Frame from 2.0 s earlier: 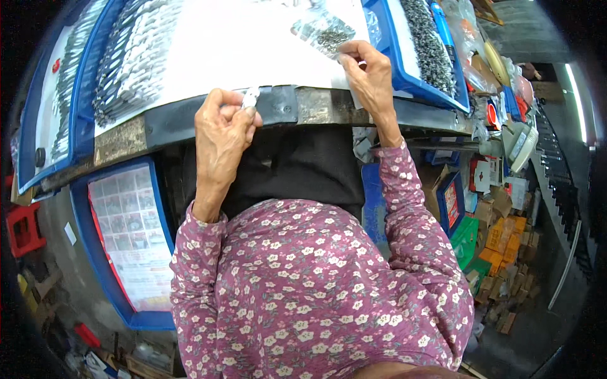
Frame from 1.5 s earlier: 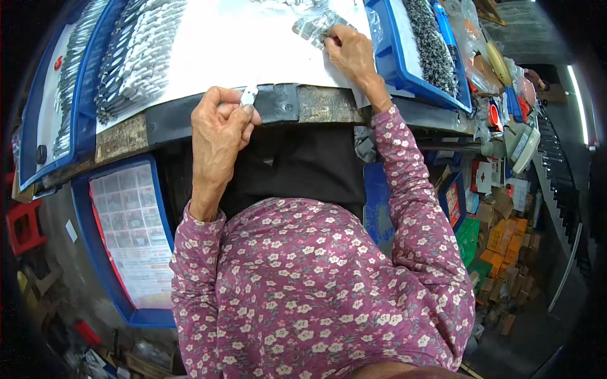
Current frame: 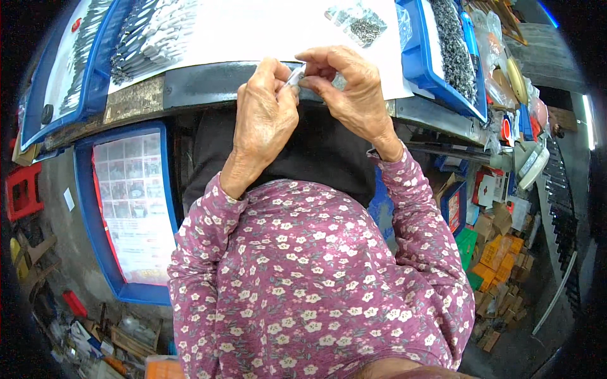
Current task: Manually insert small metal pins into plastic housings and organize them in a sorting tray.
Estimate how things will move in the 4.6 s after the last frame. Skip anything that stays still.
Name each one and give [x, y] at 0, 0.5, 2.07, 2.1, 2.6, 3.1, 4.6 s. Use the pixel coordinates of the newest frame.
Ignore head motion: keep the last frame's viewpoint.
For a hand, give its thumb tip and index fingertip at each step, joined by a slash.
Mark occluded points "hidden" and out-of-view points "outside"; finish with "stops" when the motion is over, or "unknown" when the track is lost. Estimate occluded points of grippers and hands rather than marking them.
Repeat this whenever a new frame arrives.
metal drawing compass with white head: [293, 79] [300, 77] [309, 72] [309, 72] [308, 87] hidden outside
left hand: [288, 84]/[286, 82] [297, 86]/[292, 76] [314, 72]/[306, 80] [313, 71]/[306, 80] [309, 73]/[309, 84] [307, 74]/[298, 83] [86, 59]/[84, 53]
right hand: [307, 79]/[300, 56] [312, 77]/[309, 55] [319, 61]/[310, 68] [321, 61]/[310, 67] [324, 62]/[315, 68] [311, 68]/[303, 69] outside

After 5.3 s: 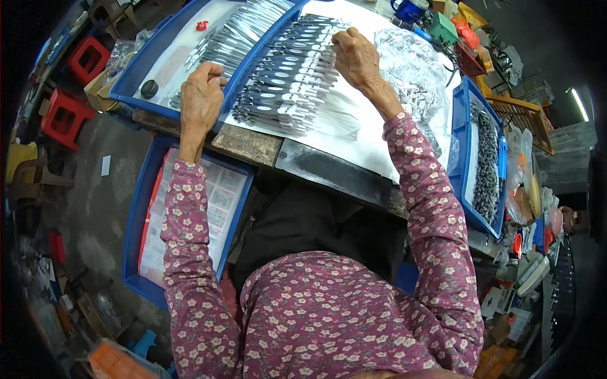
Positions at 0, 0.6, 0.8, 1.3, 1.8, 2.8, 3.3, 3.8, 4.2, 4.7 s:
pointed metal compass leg: hidden hidden hidden hidden hidden [354, 127] [358, 174] [361, 201] [354, 215] [354, 220]
metal compass leg with lead clamp: hidden hidden hidden hidden hidden [453, 152] [466, 154] [494, 154] [405, 187] [380, 210]
left hand: [217, 77]/[219, 72] [200, 81]/[205, 76] [211, 79]/[215, 74] [213, 79]/[219, 70] [170, 68]/[183, 55] [335, 118]/[350, 107] [351, 152]/[334, 106] [360, 160]/[355, 142] [366, 182]/[367, 178] [364, 195]/[364, 194]
right hand: [336, 46]/[336, 43] [387, 85]/[387, 83] [403, 113]/[403, 111] [439, 151]/[440, 148] [486, 155]/[485, 152] [457, 159]/[457, 158] [465, 162]/[466, 165] [496, 149]/[492, 155] [406, 186]/[402, 176] [379, 210]/[384, 192]

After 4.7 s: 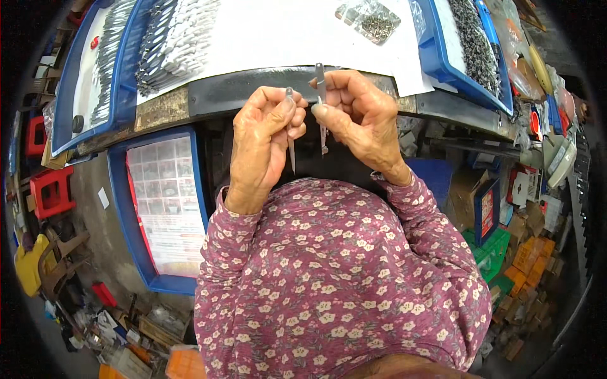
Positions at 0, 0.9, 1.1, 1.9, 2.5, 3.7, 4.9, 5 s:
pointed metal compass leg: [290, 133] [307, 142] [306, 142] [315, 147] [338, 112] [340, 62] [313, 70] [336, 61]
metal compass leg with lead clamp: [322, 107] [313, 136] [312, 137] [320, 142] [344, 110] [343, 65] [319, 74] [339, 65]
left hand: [287, 97]/[291, 96] [302, 109]/[304, 110] [302, 109]/[303, 110] [316, 109]/[320, 116] [343, 111]/[341, 116] [329, 78]/[329, 71] [319, 80]/[324, 70] [332, 72]/[336, 59]
right hand: [318, 107]/[319, 83] [310, 127]/[307, 99] [309, 128]/[306, 99] [329, 105]/[315, 100] [367, 71]/[348, 66] [366, 49]/[360, 35] [339, 66]/[337, 60] [344, 61]/[343, 54]

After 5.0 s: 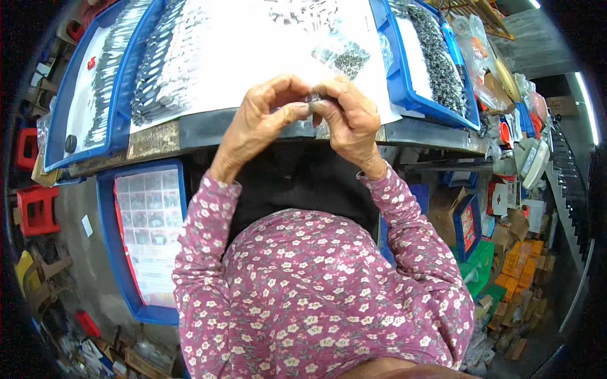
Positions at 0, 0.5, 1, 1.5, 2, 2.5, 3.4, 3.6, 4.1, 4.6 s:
pointed metal compass leg: [309, 99] [302, 95] hidden hidden hidden [311, 119] [311, 121] [312, 123] stops
metal compass leg with lead clamp: [312, 103] [304, 98] hidden hidden hidden [313, 123] [312, 126] [312, 127] stops
left hand: [306, 110]/[310, 98] [296, 100]/[294, 94] [290, 123]/[292, 112] [293, 129]/[294, 115] [293, 130]/[292, 118] [301, 130]/[297, 120] [303, 133]/[302, 122] [307, 135]/[302, 126] stops
right hand: [316, 99]/[315, 93] [320, 36]/[317, 37] [309, 28]/[317, 21] [314, 30]/[320, 25] [316, 30]/[320, 26] [323, 23]/[324, 16] [319, 24]/[313, 14] [320, 24]/[309, 14] [318, 20]/[311, 10] [316, 22]/[305, 14]

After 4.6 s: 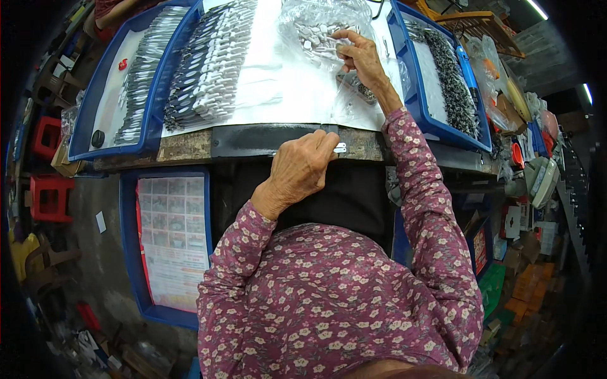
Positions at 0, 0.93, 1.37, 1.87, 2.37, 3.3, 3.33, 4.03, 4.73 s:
pointed metal compass leg: [339, 146] [337, 145] [326, 138] [319, 141] [321, 147] [312, 192] [312, 196] hidden hidden
metal compass leg with lead clamp: [339, 150] [337, 148] [327, 143] [320, 145] [322, 151] [312, 194] [312, 199] hidden hidden
white plastic compass head: hidden hidden [336, 63] [336, 133] [337, 146] [325, 191] [324, 196] [325, 236] [326, 236]
left hand: [332, 152]/[328, 149] [328, 153]/[329, 145] [321, 148]/[319, 139] [314, 148]/[312, 143] [319, 155]/[316, 149] [310, 196]/[310, 189] [310, 199]/[310, 192] [320, 240]/[320, 233] [317, 240]/[318, 234]
right hand: [343, 47]/[333, 38] [342, 47]/[331, 37] [337, 68]/[331, 58] [344, 128]/[334, 124] [346, 140]/[336, 140] [330, 196]/[322, 187] [328, 200]/[322, 190] [328, 244]/[328, 234] [327, 243]/[325, 232]

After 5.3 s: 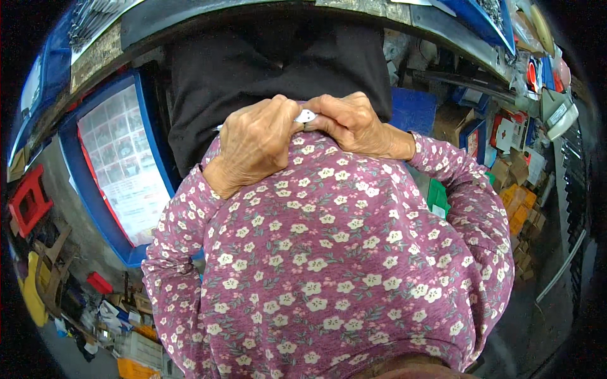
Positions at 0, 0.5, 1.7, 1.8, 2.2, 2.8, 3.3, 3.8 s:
pointed metal compass leg: hidden hidden [281, 26] [278, 23] outside hidden hidden hidden
metal compass leg with lead clamp: hidden hidden [283, 31] [280, 28] outside hidden hidden hidden
white plastic compass head: [305, 117] [308, 97] [307, 20] [307, 15] outside outside outside outside
left hand: [298, 121]/[294, 115] [294, 101]/[295, 93] [293, 32]/[289, 22] [295, 28]/[289, 17] [295, 2]/outside outside outside outside
right hand: [308, 126]/[306, 114] [312, 106]/[307, 95] outside outside outside outside outside outside

